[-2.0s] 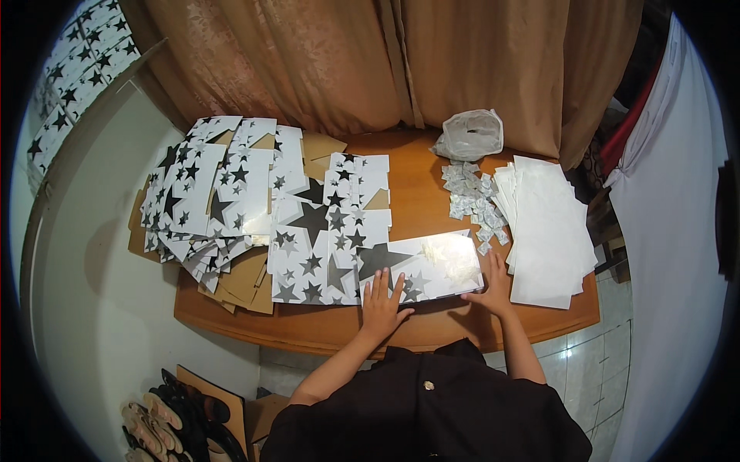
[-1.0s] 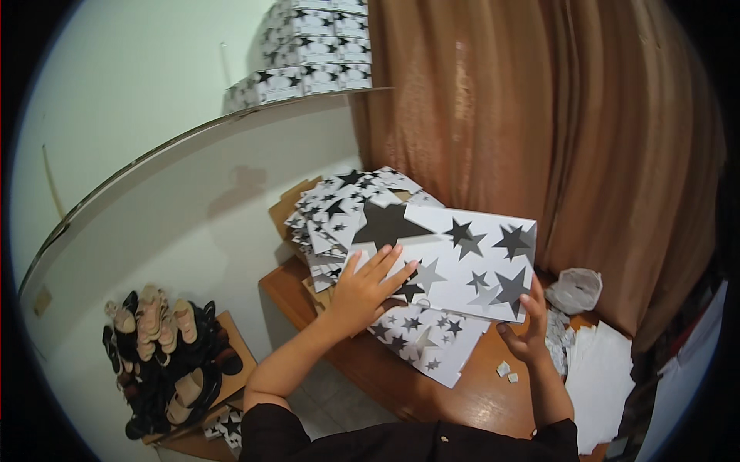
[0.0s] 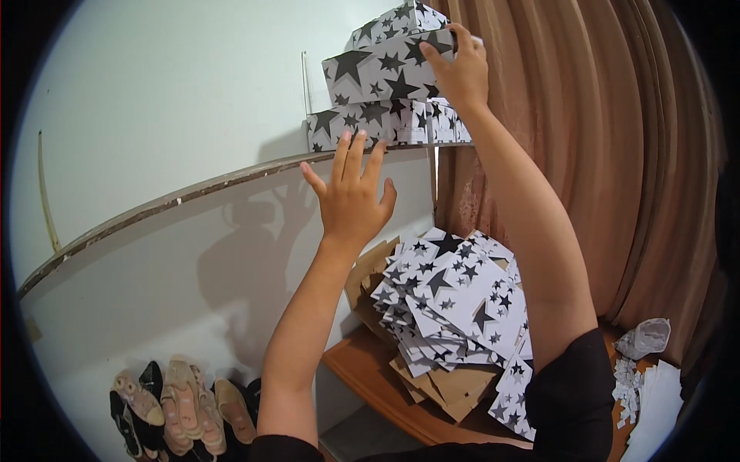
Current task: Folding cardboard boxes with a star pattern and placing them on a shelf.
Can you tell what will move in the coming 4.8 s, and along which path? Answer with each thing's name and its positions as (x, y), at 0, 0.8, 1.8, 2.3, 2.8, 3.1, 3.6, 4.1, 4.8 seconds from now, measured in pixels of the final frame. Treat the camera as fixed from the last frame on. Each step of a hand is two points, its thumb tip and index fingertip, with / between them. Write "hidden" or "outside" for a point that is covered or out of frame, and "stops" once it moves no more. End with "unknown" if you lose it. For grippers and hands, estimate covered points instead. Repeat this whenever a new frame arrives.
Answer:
star-patterned cardboard box: (395, 69) (358, 79) (391, 83) stops
star-patterned folding cardboard box: (516, 390) (516, 390) (516, 390) (536, 382) (552, 377) (600, 375) (561, 395) (558, 412) (557, 430)
left hand: (384, 181)/(381, 146) (370, 189)/(364, 147) (426, 317)/(422, 298) (492, 408)/(482, 387) (525, 405)/(521, 389) (521, 436)/(528, 401) (524, 430)/(546, 436) (539, 422)/(546, 419) (582, 365)/(570, 374)
right hand: (423, 45)/(451, 25) (380, 92)/(377, 70) (523, 319)/(520, 314) (511, 443)/(535, 415) (543, 428)/(550, 408) (620, 415)/(629, 404) (629, 436)/(627, 425) (631, 430)/(649, 414) (602, 456)/(607, 445)

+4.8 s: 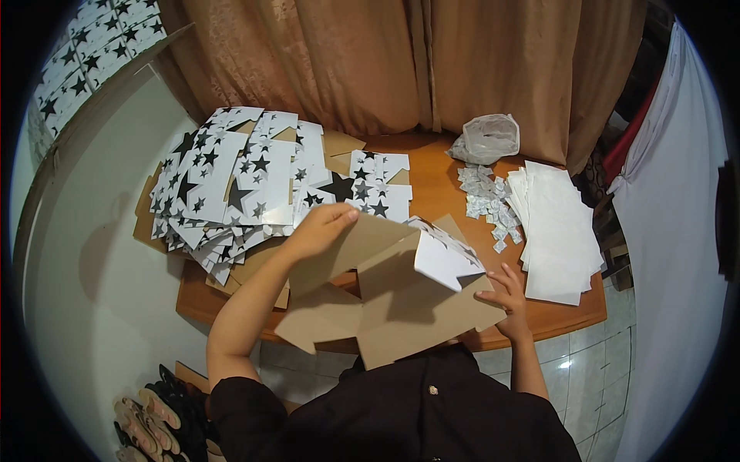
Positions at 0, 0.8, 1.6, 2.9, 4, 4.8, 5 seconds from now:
star-patterned folding cardboard box: (391, 289) (392, 302) (362, 320) (412, 318) (412, 302) (414, 291) (418, 291)
left hand: (356, 212)/(353, 224) (401, 235)/(406, 225) (309, 317)/(319, 311) (351, 294)/(363, 289) (313, 285)/(316, 279) (363, 301)/(348, 277) (378, 299)/(387, 276)
right hand: (479, 310)/(477, 296) (435, 252)/(434, 247) (411, 317)/(419, 295) (469, 291)/(464, 292) (507, 276)/(504, 270) (489, 292)/(486, 284) (483, 291)/(482, 282)

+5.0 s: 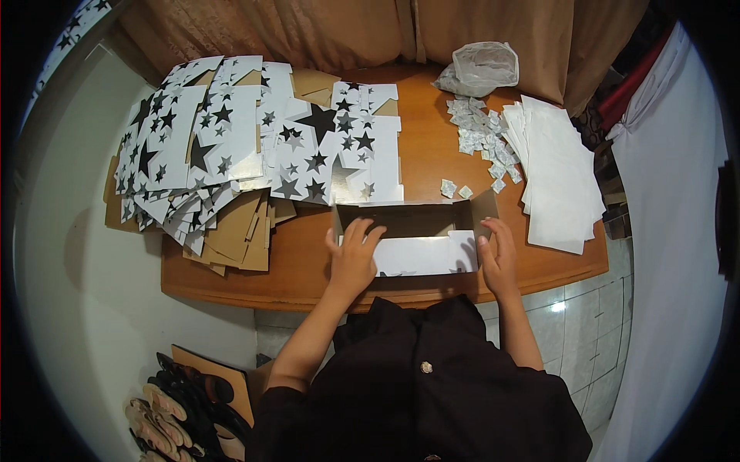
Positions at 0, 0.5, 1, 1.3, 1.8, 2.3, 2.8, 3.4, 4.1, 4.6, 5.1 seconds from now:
star-patterned folding cardboard box: (410, 238) (406, 229) (401, 238) (401, 238) (403, 233) (405, 237) (404, 237) (408, 231) (403, 181) (396, 233) (395, 209)
left hand: (366, 250)/(375, 224) (392, 234)/(377, 201) (409, 254)/(399, 240) (410, 252)/(397, 240) (337, 242)/(333, 223) (354, 244)/(350, 222) (374, 237)/(345, 193) (314, 222)/(330, 218) (301, 253)/(301, 241) (337, 253)/(311, 230) (335, 247)/(318, 222)
right hand: (485, 239)/(483, 228) (468, 247)/(460, 233) (451, 248)/(449, 236) (446, 245)/(446, 233) (450, 225)/(453, 208) (462, 224)/(472, 202) (441, 233)/(452, 204) (504, 204)/(485, 223) (520, 211)/(504, 216) (456, 240)/(469, 222) (463, 171)/(472, 158)

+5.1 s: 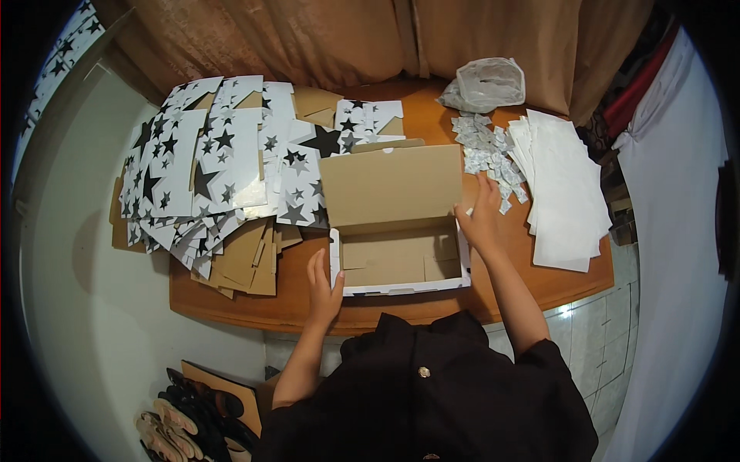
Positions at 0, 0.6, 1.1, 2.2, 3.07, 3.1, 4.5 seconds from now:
white tissue paper sheet: (567, 189) (567, 189) (567, 189) (567, 189) (583, 187) (584, 188) (399, 238)
left hand: (339, 274)/(322, 250) (362, 298)/(363, 282) (338, 258)/(326, 234) (389, 247)/(395, 236) (500, 232)/(522, 198) (512, 234)/(538, 199) (376, 207)/(370, 188)
right hand: (465, 197)/(474, 183) (441, 285)/(438, 271) (459, 249)/(468, 242) (508, 223)/(519, 206) (558, 238)/(559, 232) (555, 242)/(556, 235) (441, 273)/(452, 279)

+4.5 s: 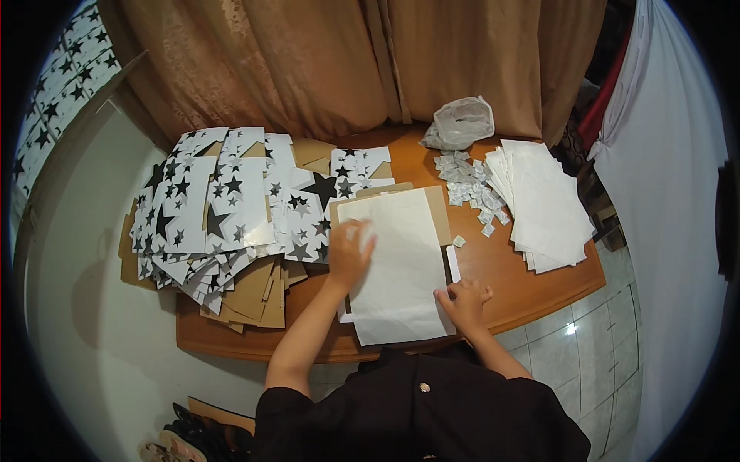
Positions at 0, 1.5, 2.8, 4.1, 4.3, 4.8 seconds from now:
white tissue paper sheet: (397, 268) (397, 279) stops
small silica gel packet: (487, 230) (488, 231) hidden (403, 296) hidden hidden
left hand: (374, 240)/(368, 224) (377, 318)/(376, 314) (375, 261)/(372, 249) (388, 273)/(395, 262) (387, 273)/(395, 260) (396, 288)/(407, 276)
right hand: (437, 294)/(448, 299) (486, 240)/(495, 235) (413, 302)/(417, 300) (412, 302)/(414, 298) (418, 287)/(421, 282) (427, 281)/(428, 276)

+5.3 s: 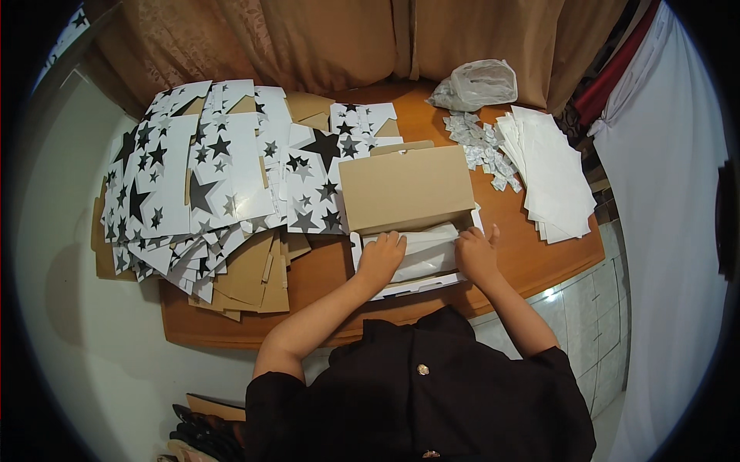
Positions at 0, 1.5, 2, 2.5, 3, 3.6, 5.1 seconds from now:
star-patterned folding cardboard box: (413, 229) (413, 229) (408, 233) (426, 238) (420, 253) (416, 250) (427, 247)
small silica gel packet: hidden (432, 250) (415, 252) (415, 252) hidden hidden hidden
left hand: (394, 255)/(403, 239) (406, 286)/(422, 243) (361, 226)/(346, 210) (342, 231)/(353, 206) (386, 292)/(359, 251) (404, 296)/(397, 286) (410, 288)/(407, 278)
right hand: (462, 249)/(460, 250) (435, 256)/(436, 251) (443, 224)/(447, 207) (520, 200)/(505, 185) (457, 285)/(483, 253) (452, 285)/(470, 269) (445, 290)/(446, 281)

